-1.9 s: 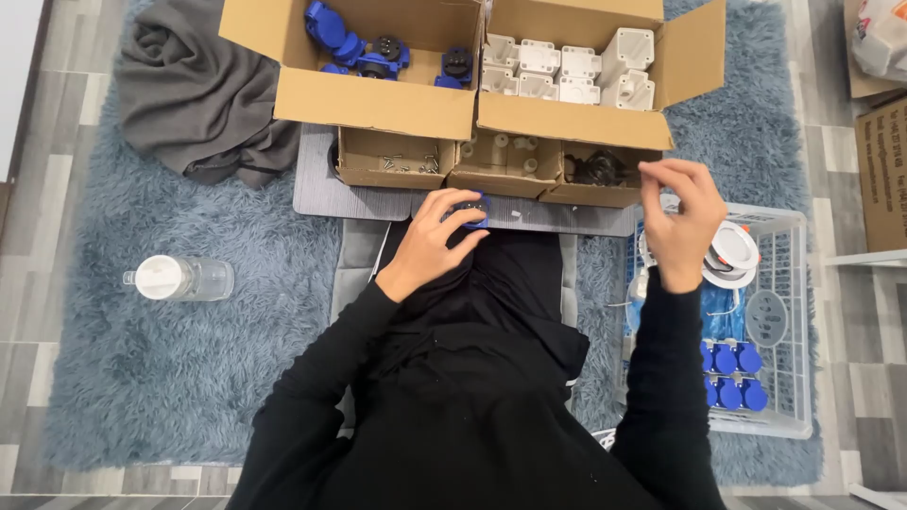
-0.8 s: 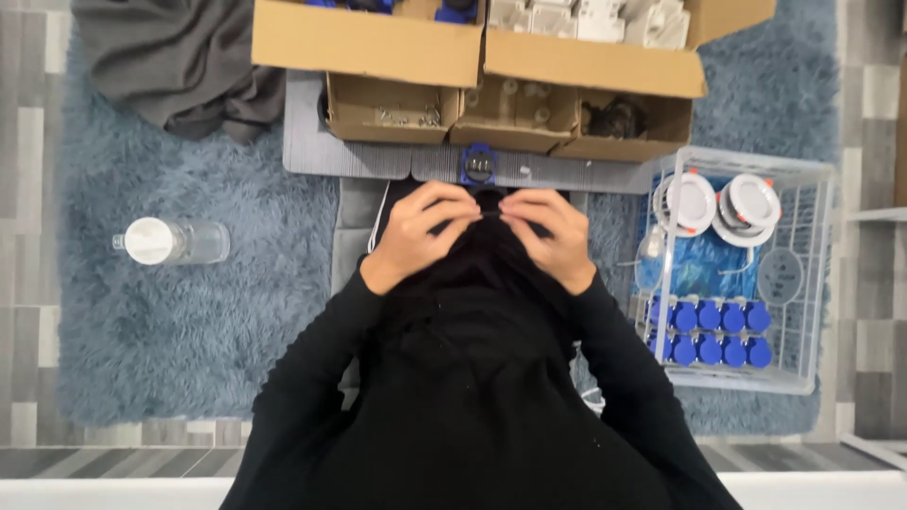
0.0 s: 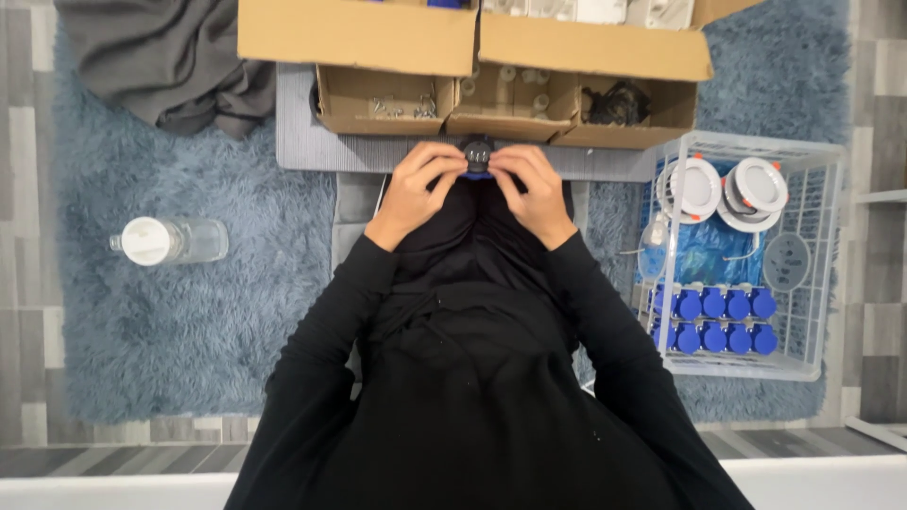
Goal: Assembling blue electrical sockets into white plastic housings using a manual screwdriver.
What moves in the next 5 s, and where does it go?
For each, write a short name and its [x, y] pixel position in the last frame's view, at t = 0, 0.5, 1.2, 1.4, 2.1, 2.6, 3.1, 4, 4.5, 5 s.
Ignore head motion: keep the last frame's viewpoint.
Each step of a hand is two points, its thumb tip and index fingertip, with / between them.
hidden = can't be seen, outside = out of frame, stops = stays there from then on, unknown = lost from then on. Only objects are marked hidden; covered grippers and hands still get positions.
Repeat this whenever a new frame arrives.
blue socket with black terminal core: [478, 157] [478, 159] [479, 161] [477, 159] [477, 169] [482, 193] [484, 210] [460, 216] [453, 209] [435, 194]
black rubber gasket: [478, 162] [478, 164] [479, 165] [477, 163] [477, 172] [484, 196] [484, 214] [461, 217] [456, 209] [440, 194]
white plastic housing: outside outside outside outside outside outside outside outside outside [556, 141]
left hand: [459, 164]/[466, 165] [462, 167]/[465, 171] [469, 185]/[464, 177] [476, 181]/[462, 155] [476, 190]/[460, 151] [477, 211]/[478, 179] [467, 207]/[472, 200] [445, 224]/[454, 184] [445, 225]/[447, 179] [441, 215]/[425, 166]
right hand: [492, 165]/[490, 162] [491, 169]/[490, 168] [493, 176]/[490, 175] [493, 178]/[491, 175] [500, 176]/[495, 170] [500, 185]/[502, 178] [501, 201]/[501, 194] [600, 12]/outside outside [549, 174]/[575, 145]

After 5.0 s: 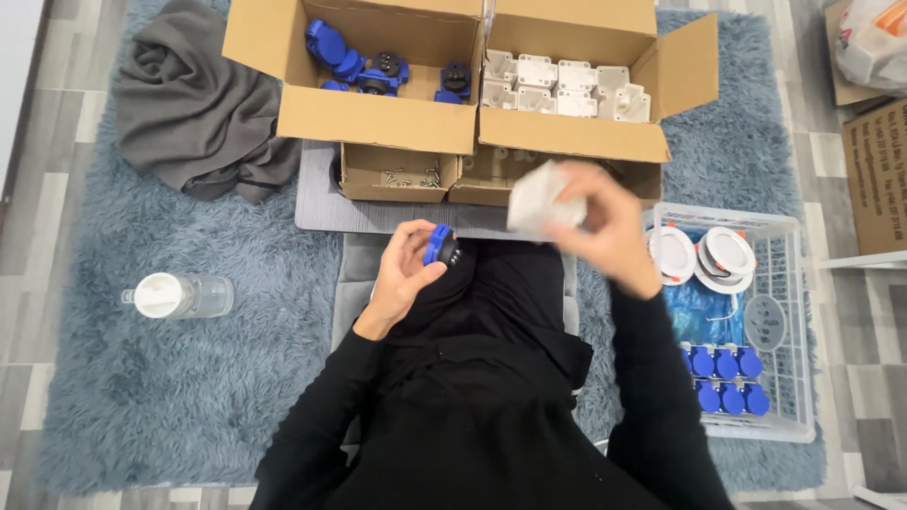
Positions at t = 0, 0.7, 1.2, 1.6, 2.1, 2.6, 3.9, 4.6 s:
blue socket with black terminal core: [442, 248] [486, 289] [482, 283] [453, 276] [443, 274] stops
white plastic housing: [544, 201] [486, 293] [482, 281] [473, 275] [463, 270] [458, 272] [464, 282] [462, 279]
left hand: [447, 266]/[434, 226] [494, 312]/[491, 270] [491, 301]/[484, 256] [467, 274]/[466, 241] [462, 272]/[460, 247] [459, 270]/[453, 254] [467, 283]/[462, 261] [465, 280]/[461, 259]
right hand: [539, 229]/[560, 206] [483, 313]/[493, 263] [480, 305]/[491, 262] [467, 304]/[467, 255] [477, 177]/[481, 179] [470, 161]/[474, 174] [512, 166]/[511, 146] [488, 173]/[481, 160]

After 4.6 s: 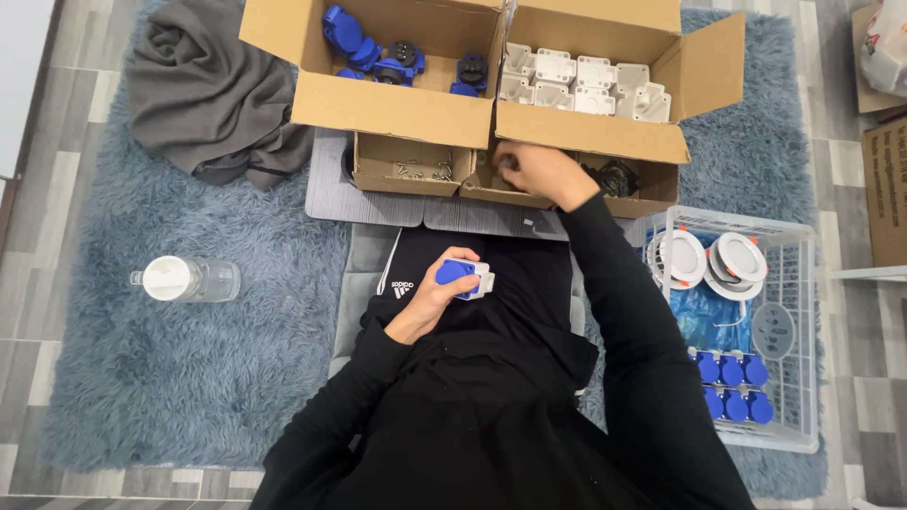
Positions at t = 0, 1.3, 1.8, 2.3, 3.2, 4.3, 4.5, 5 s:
blue socket with black terminal core: [456, 276] [458, 283] [484, 302] [454, 256] [471, 232] [472, 220] stops
white plastic housing: [478, 279] [475, 273] [485, 279] [469, 246] [471, 237] [472, 226] stops
small translucent cable grommet: [513, 163] [494, 284] hidden hidden hidden hidden hidden hidden
left hand: [479, 280]/[476, 259] [491, 295]/[478, 260] [512, 315]/[492, 271] [487, 273]/[466, 234] [484, 255]/[475, 210] [487, 245]/[469, 196] stops
right hand: [506, 173]/[500, 160] [493, 292]/[495, 281] [511, 268]/[496, 292] [478, 293]/[480, 279] [476, 272]/[481, 265] [478, 265]/[474, 260] [496, 290]/[497, 275] [651, 265]/[692, 260]

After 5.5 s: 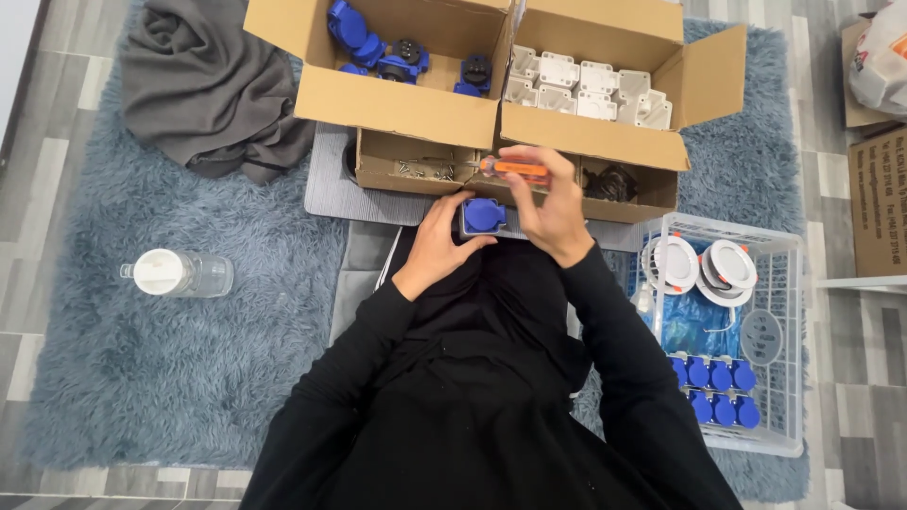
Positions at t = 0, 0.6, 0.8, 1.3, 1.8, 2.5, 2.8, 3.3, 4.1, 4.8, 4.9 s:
orange-handled screwdriver: [496, 169] [499, 170] [515, 168] [551, 168] [558, 167] [565, 175] [579, 182] [607, 170] [581, 156] [561, 161] [559, 161]
small silver screw: hidden hidden [429, 168] [437, 163] [442, 163] [444, 173] [458, 196] [518, 211] [509, 205] stops
left hand: [495, 242]/[473, 193] [445, 202]/[427, 172] [432, 176]/[421, 152] [437, 167]/[439, 157] [436, 163]/[436, 152] [439, 175]/[446, 172] [454, 198]/[459, 193] [500, 241]/[499, 203] [501, 241]/[497, 212] [497, 243]/[490, 218] [497, 244]/[491, 218]
right hand: [507, 172]/[528, 144] [511, 172]/[529, 143] [547, 168]/[569, 141] [607, 168]/[629, 142] [612, 167]/[635, 141] [627, 174]/[650, 146] [616, 182]/[669, 130] [630, 157]/[694, 98] [592, 146]/[639, 90] [570, 153]/[604, 96] [565, 154]/[594, 94]

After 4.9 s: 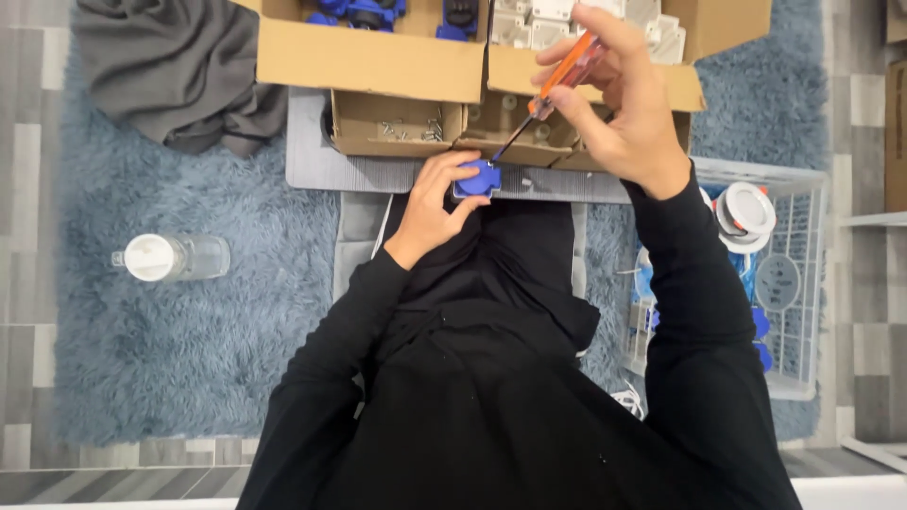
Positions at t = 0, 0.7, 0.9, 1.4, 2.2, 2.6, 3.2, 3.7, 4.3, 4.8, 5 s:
orange-handled screwdriver: [543, 105] [533, 97] [525, 107] [527, 100] [524, 101] [518, 108] [524, 116] [523, 108] stops
right hand: [551, 94]/[580, 15] [513, 94]/[528, 6] [548, 112]/[528, 19] [492, 82]/[526, 19] [510, 104]/[504, 21] [515, 119]/[504, 36] [539, 133]/[509, 28] [494, 107]/[499, 32] [482, 90]/[509, 34] [500, 116]/[488, 43] [485, 102]/[514, 34]

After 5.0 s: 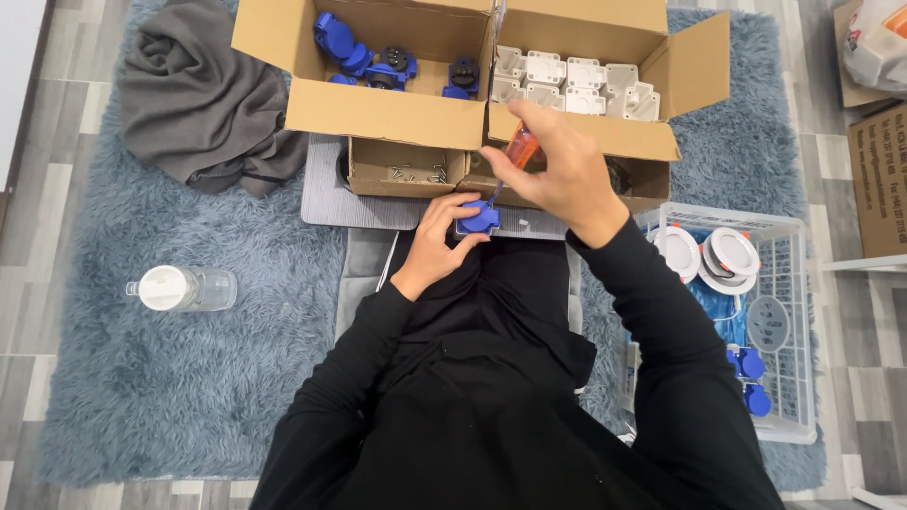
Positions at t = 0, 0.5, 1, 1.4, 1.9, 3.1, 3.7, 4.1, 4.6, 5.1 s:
orange-handled screwdriver: [516, 159] [519, 165] [533, 152] [477, 169] [495, 170] [550, 191] [566, 205] [580, 206] [576, 156] [535, 158]
small silver screw: hidden hidden hidden hidden [413, 175] [429, 187] [450, 219] [480, 231] [499, 196] [493, 196]
left hand: [490, 234]/[481, 208] [486, 236]/[481, 212] [486, 240]/[476, 219] [492, 242]/[466, 223] [497, 238]/[465, 212] [427, 190]/[421, 184] [451, 225]/[448, 220] [479, 233]/[482, 229] [494, 243]/[473, 201] [485, 238]/[470, 209]
right hand: [487, 154]/[510, 100] [497, 159]/[521, 109] [563, 138]/[602, 91] [486, 170]/[508, 148] [517, 168]/[543, 147] [599, 188]/[622, 176] [609, 205]/[649, 167] [613, 206]/[676, 145] [599, 140]/[649, 97] [546, 147]/[569, 95]

